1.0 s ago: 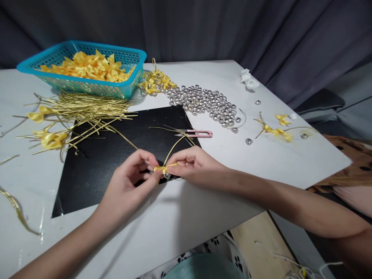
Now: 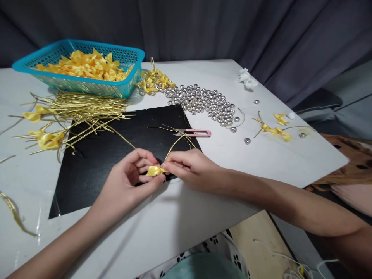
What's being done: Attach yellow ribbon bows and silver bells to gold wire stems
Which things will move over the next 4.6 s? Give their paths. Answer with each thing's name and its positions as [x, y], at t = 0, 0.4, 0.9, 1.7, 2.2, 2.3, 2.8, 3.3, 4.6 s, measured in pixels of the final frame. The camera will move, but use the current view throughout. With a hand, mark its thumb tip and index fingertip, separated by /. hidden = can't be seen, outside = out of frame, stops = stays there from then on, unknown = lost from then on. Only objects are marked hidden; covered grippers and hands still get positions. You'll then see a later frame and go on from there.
yellow ribbon bow with silver bell and gold cord: [159, 170] [163, 172] [164, 173] [152, 163] [159, 159] [160, 158] [161, 160] [156, 152] [160, 159]
left hand: [165, 175]/[155, 166] [170, 179]/[159, 161] [169, 181]/[160, 168] [155, 162]/[150, 161] [159, 158]/[150, 154] [160, 157]/[150, 153] [151, 162]/[151, 162] [146, 155]/[145, 156] [157, 162]/[155, 161]
right hand: [161, 166]/[169, 175] [159, 180]/[167, 174] [162, 183]/[167, 175] [205, 130]/[220, 139] [161, 160]/[178, 148] [155, 178]/[165, 158] [160, 170]/[172, 167] [203, 107]/[218, 111] [163, 166]/[168, 162]

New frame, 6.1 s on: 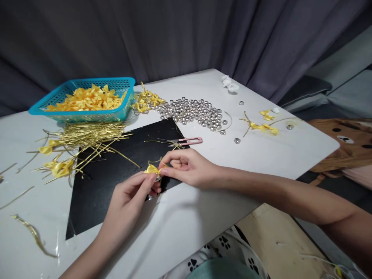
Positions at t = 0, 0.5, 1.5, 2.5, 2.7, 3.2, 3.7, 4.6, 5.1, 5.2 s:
yellow ribbon bow with silver bell and gold cord: [154, 171] [155, 170] [158, 172] [157, 180] [158, 183] [156, 182] [158, 180] [154, 179] [149, 174] [149, 174]
left hand: [156, 174]/[162, 187] [157, 173]/[162, 183] [161, 176]/[163, 179] [161, 178]/[156, 175] [160, 181]/[156, 176] [157, 180]/[155, 180] [161, 181]/[160, 177] [160, 177]/[156, 180] [153, 170]/[150, 170] [152, 171]/[146, 170]
right hand: [157, 173]/[162, 172] [158, 167]/[163, 171] [155, 173]/[164, 172] [182, 124]/[187, 128] [206, 97]/[209, 106] [200, 111]/[202, 100] [162, 179]/[168, 186] [165, 176]/[170, 183] [162, 171]/[147, 170] [165, 175]/[147, 169]

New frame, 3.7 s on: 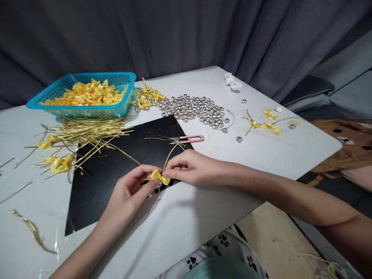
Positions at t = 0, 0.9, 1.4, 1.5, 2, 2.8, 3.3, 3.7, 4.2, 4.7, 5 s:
yellow ribbon bow with silver bell and gold cord: [159, 177] [156, 176] [150, 171] [150, 171] [149, 175] [151, 179] [155, 189] [155, 187] [154, 192] [157, 177] [160, 178]
left hand: [163, 179]/[161, 174] [162, 175]/[157, 177] [155, 167]/[151, 167] [154, 168]/[147, 167] [160, 173]/[150, 172] [159, 175]/[151, 177] [162, 186]/[156, 186] [162, 183]/[158, 180] [163, 190]/[158, 190] [166, 180]/[158, 172] [168, 182]/[159, 173]
right hand: [163, 176]/[169, 183] [166, 174]/[171, 180] [164, 168]/[148, 166] [166, 173]/[148, 166] [170, 162]/[180, 166] [166, 166]/[190, 168] [177, 161]/[195, 162] [178, 165]/[197, 164] [183, 163]/[200, 162] [160, 188]/[179, 159] [163, 179]/[179, 158]

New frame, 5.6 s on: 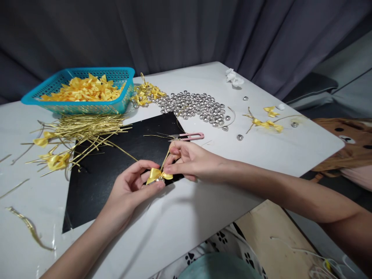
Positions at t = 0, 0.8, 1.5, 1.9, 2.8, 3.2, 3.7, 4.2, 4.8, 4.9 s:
yellow ribbon bow with silver bell and gold cord: [159, 176] [155, 178] [157, 170] [158, 170] [163, 172] [161, 172] [156, 181] [118, 171] [139, 169] [139, 169]
left hand: [167, 181]/[159, 169] [159, 177]/[158, 175] [161, 172]/[160, 163] [162, 173]/[156, 163] [163, 174]/[157, 166] [168, 173]/[163, 163] [163, 180]/[160, 177] [130, 165]/[130, 164] [133, 169]/[135, 172] [134, 168]/[136, 172]
right hand: [159, 176]/[176, 154] [168, 143]/[178, 155] [163, 155]/[181, 147] [162, 171]/[179, 151] [162, 160]/[178, 149] [163, 165]/[180, 158] [163, 168]/[166, 164] [178, 132]/[176, 139] [207, 117]/[213, 124] [200, 114]/[204, 118]

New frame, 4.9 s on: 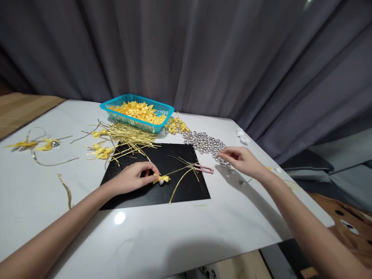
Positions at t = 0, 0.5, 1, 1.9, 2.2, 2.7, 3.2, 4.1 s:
yellow ribbon bow with silver bell and gold cord: [163, 179] [163, 178] [163, 181] [170, 178] [168, 176] [166, 179] stops
gold wire twist tie: hidden hidden hidden hidden hidden hidden [167, 150] [162, 166]
right hand: [218, 155]/[218, 158] [164, 178]/[166, 181] [167, 180]/[168, 180] [166, 178]/[170, 177] [168, 173]/[170, 174] [163, 164]/[164, 164] [155, 159]/[153, 155] [162, 171]/[166, 171]

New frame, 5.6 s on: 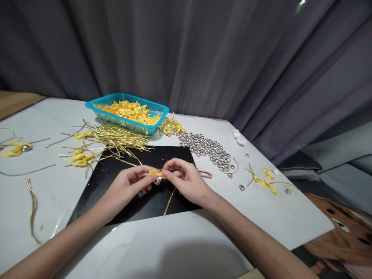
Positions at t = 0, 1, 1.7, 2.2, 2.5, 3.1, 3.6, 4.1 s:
yellow ribbon bow with silver bell and gold cord: [158, 175] [158, 193] stops
gold wire twist tie: [163, 171] [148, 173] [152, 158] [164, 158] [172, 173] [165, 172] [155, 176] [162, 173]
left hand: [160, 176]/[162, 176] [139, 168]/[137, 171] [145, 165]/[142, 168] [154, 166]/[151, 168] [151, 175]/[154, 183] [145, 166]/[156, 160] [140, 163]/[131, 182] [147, 168]/[149, 154]
right hand: [162, 172]/[163, 174] [162, 179]/[164, 178] [161, 169]/[159, 171] [185, 148]/[178, 150] [185, 148]/[184, 145] [166, 169]/[164, 177] [169, 167]/[166, 172] [173, 162]/[169, 167]

